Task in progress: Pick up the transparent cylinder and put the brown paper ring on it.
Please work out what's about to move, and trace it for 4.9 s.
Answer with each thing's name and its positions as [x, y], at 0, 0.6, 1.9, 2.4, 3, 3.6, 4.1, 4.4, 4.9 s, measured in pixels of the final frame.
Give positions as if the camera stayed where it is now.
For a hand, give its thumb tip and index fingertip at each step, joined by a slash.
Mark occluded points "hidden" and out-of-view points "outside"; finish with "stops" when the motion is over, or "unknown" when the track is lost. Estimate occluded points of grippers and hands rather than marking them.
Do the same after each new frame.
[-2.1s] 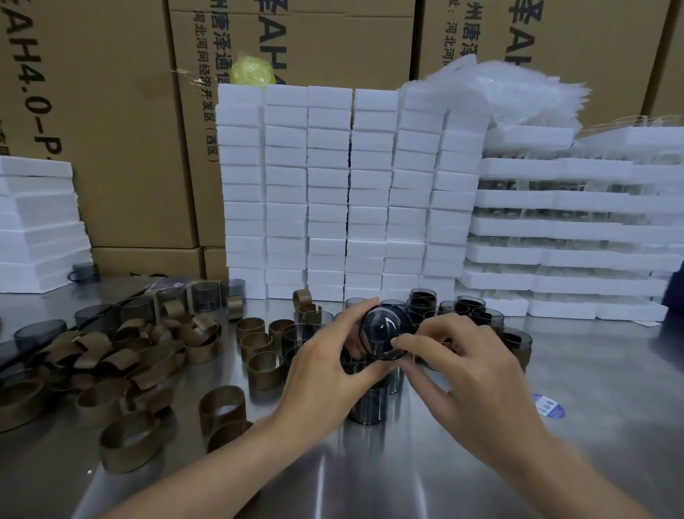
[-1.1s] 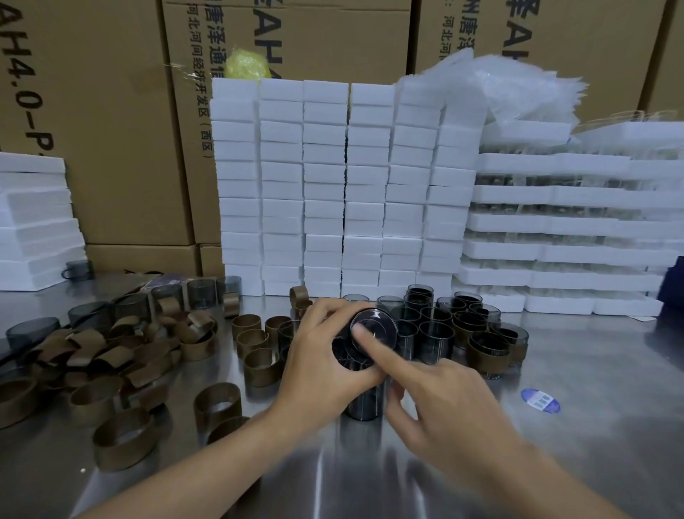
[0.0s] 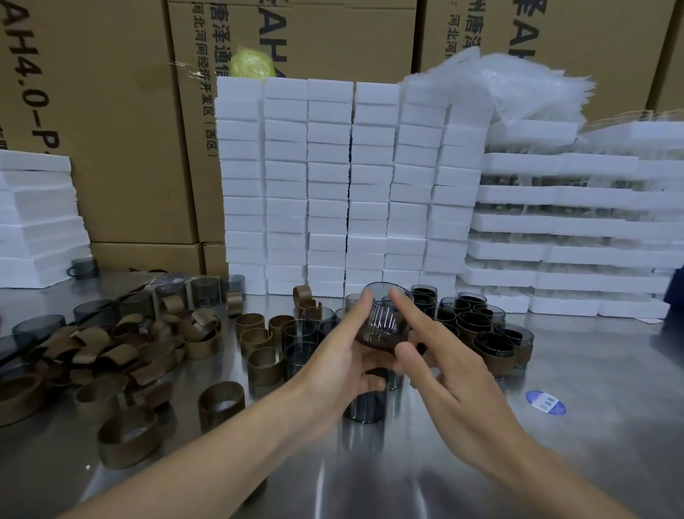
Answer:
smoky transparent cylinder: [383, 318] [430, 353] [420, 336] [435, 335] [443, 348] [443, 362] [428, 371] [421, 372] [424, 357]
brown paper ring: [266, 366] [266, 366] [348, 290] [400, 327] [408, 344] [437, 369] [430, 380] [424, 383] [424, 368]
left hand: [366, 290]/[417, 319] [364, 308]/[376, 309] [350, 301]/[347, 259] [399, 355]/[405, 290] [397, 307]/[409, 322] [412, 310]/[438, 322] [409, 322]/[430, 329] [410, 323]/[433, 330] [403, 354]/[409, 332]
right hand: [401, 351]/[399, 291] [396, 357]/[407, 331] [424, 318]/[418, 305] [397, 350]/[433, 301] [386, 368]/[430, 320] [410, 373]/[436, 300] [404, 384]/[420, 304] [397, 389]/[414, 300] [399, 377]/[410, 322]

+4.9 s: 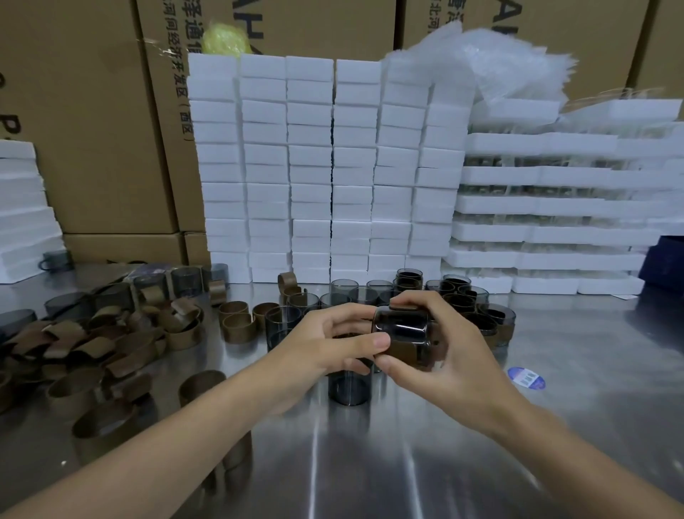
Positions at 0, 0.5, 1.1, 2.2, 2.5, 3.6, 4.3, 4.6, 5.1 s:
smoky transparent cylinder: [404, 336] [528, 290] [516, 343] [523, 348] stops
brown paper ring: [404, 348] [521, 290] [511, 348] [519, 354] stops
smoky transparent cylinder: [349, 381] [349, 381] [349, 381] [378, 317] [352, 299] [367, 308] [366, 305] [363, 310] [360, 305]
left hand: [385, 335]/[392, 314] [282, 271]/[298, 276] [281, 307]/[281, 307] [384, 348]/[370, 293] [359, 321]/[341, 270] [367, 334]/[353, 288] [367, 333]/[354, 277] [368, 335]/[358, 276] [351, 299]/[358, 275]
right hand: [381, 358]/[392, 304] [497, 283]/[534, 277] [512, 357]/[513, 313] [379, 349]/[384, 326] [384, 348]/[391, 275] [374, 327]/[395, 281] [371, 337]/[382, 293] [374, 337]/[386, 290] [365, 329]/[374, 287]

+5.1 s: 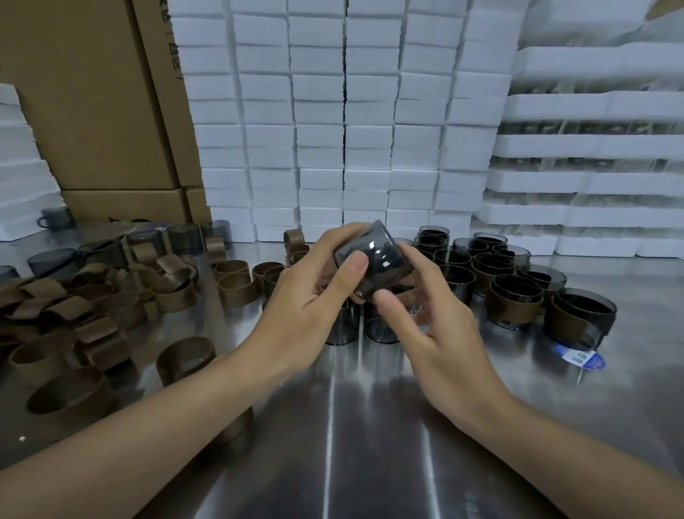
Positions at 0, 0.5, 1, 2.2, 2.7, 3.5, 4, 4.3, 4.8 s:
smoky transparent cylinder: [372, 260] [375, 266] [368, 264] [369, 278] [392, 283] [399, 288] [415, 279] [414, 283] [416, 289]
brown paper ring: [237, 290] [237, 290] [237, 290] [237, 290] [237, 290] [250, 256] [362, 267] [373, 279] [374, 288]
left hand: [361, 253]/[371, 224] [378, 282]/[373, 223] [371, 280]/[365, 217] [380, 304]/[370, 236] [354, 301]/[357, 218] [256, 262]/[254, 260] [367, 299]/[362, 240] [370, 307]/[374, 246] [365, 283]/[371, 257]
right hand: [379, 292]/[391, 240] [404, 281]/[390, 285] [402, 280]/[398, 288] [361, 320]/[390, 235] [379, 298]/[405, 246] [377, 310]/[414, 279] [394, 292]/[415, 247] [369, 309]/[408, 247] [364, 319]/[402, 255]

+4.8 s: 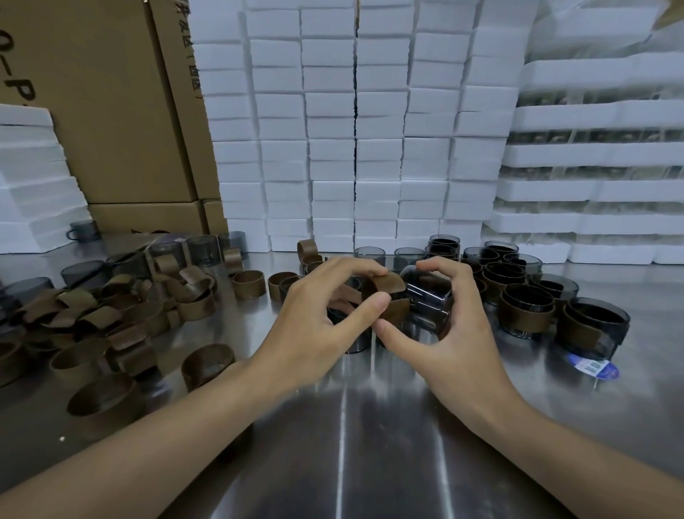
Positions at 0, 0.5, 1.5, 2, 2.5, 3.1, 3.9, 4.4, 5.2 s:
smoky transparent cylinder: [426, 299] [423, 311] [412, 320] [404, 318] [409, 320] [408, 333] [409, 332] [396, 314] [388, 272]
brown paper ring: [386, 299] [388, 310] [387, 318] [396, 328] [406, 335] [399, 345] [401, 345] [392, 331] [387, 270]
left hand: [378, 294]/[383, 268] [370, 288]/[379, 284] [364, 282]/[379, 294] [392, 315]/[393, 277] [394, 327]/[392, 284] [376, 302]/[386, 283] [385, 313]/[387, 302] [383, 308]/[380, 281] [382, 295]/[363, 249]
right hand: [377, 328]/[412, 266] [371, 334]/[412, 284] [370, 337]/[400, 276] [374, 338]/[397, 266] [373, 343]/[390, 283] [371, 343]/[401, 309] [370, 340]/[393, 308] [367, 338]/[402, 267] [420, 289]/[424, 247]

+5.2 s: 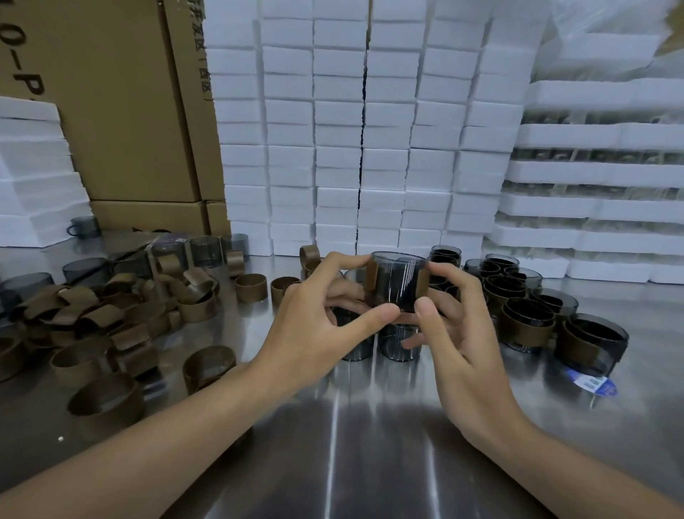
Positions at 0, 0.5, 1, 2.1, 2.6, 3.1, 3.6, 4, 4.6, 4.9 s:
smoky transparent cylinder: [397, 282] [403, 287] [406, 291] [387, 300] [414, 301] [514, 341] [507, 343] [528, 337] stops
brown paper ring: [397, 280] [403, 290] [415, 299] [387, 300] [410, 310] [510, 348] [499, 350] hidden hidden hidden
left hand: [389, 304]/[371, 258] [400, 313]/[386, 241] [392, 311]/[391, 250] [354, 280]/[362, 312] [367, 290]/[370, 326] [356, 300]/[367, 296] [361, 304]/[362, 298] [312, 269]/[319, 266] [333, 279]/[331, 296] [335, 274]/[336, 293]
right hand: [427, 300]/[431, 259] [413, 308]/[410, 286] [413, 310]/[417, 311] [405, 317]/[412, 262] [413, 331]/[432, 299] [495, 360]/[527, 344] [505, 355]/[512, 346] [461, 377]/[444, 329] [433, 386]/[426, 307] [431, 385]/[420, 317]

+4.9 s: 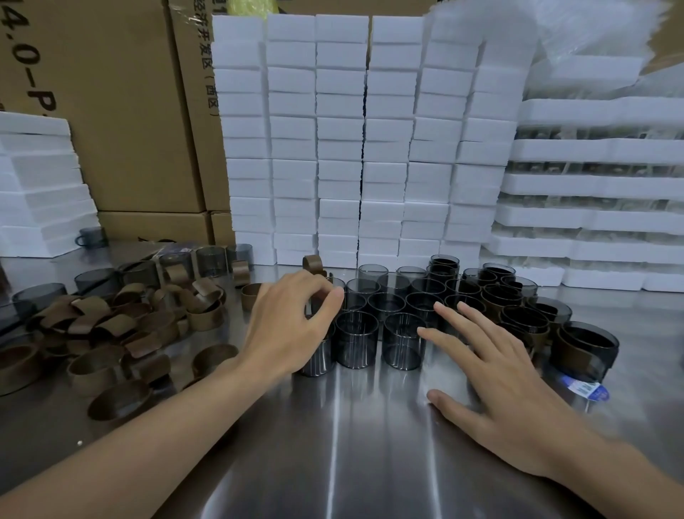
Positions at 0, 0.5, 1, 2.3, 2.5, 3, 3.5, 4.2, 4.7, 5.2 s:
smoky transparent cylinder: [403, 341] [428, 361] [441, 342] [437, 311] [427, 309] [421, 311] [417, 308] [431, 307] [436, 333] [478, 359]
left hand: [339, 285]/[339, 303] [361, 322]/[355, 329] [419, 352]/[422, 290] [431, 344]/[393, 276] [428, 341]/[389, 275] [426, 337]/[385, 274] [426, 336]/[392, 264] [392, 300]/[446, 342] [406, 311]/[441, 327] [417, 322]/[448, 343]
right hand: [430, 391]/[419, 325] [437, 375]/[433, 366] [442, 362]/[437, 355] [456, 339]/[462, 296] [439, 356]/[447, 291] [430, 373]/[442, 290] [426, 381]/[441, 296] [449, 352]/[457, 289] [426, 379]/[443, 302] [434, 373]/[458, 325]

